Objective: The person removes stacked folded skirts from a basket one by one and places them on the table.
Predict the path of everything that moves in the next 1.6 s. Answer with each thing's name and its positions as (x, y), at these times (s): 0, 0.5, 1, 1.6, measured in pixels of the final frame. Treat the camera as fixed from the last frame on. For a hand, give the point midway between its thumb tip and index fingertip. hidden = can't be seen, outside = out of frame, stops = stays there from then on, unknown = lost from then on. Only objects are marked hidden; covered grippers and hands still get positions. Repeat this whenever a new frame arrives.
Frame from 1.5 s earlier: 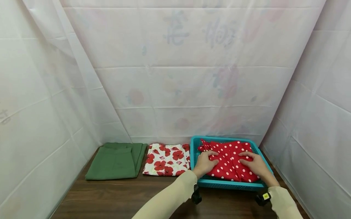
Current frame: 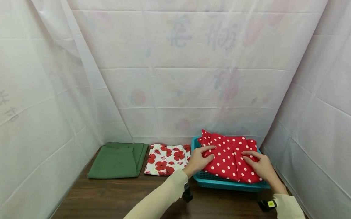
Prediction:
red polka-dot folded skirt: (229, 157) (226, 154) (219, 150) (205, 156)
left hand: (212, 152) (208, 149) (199, 147) (183, 154)
right hand: (239, 156) (237, 153) (232, 151) (217, 157)

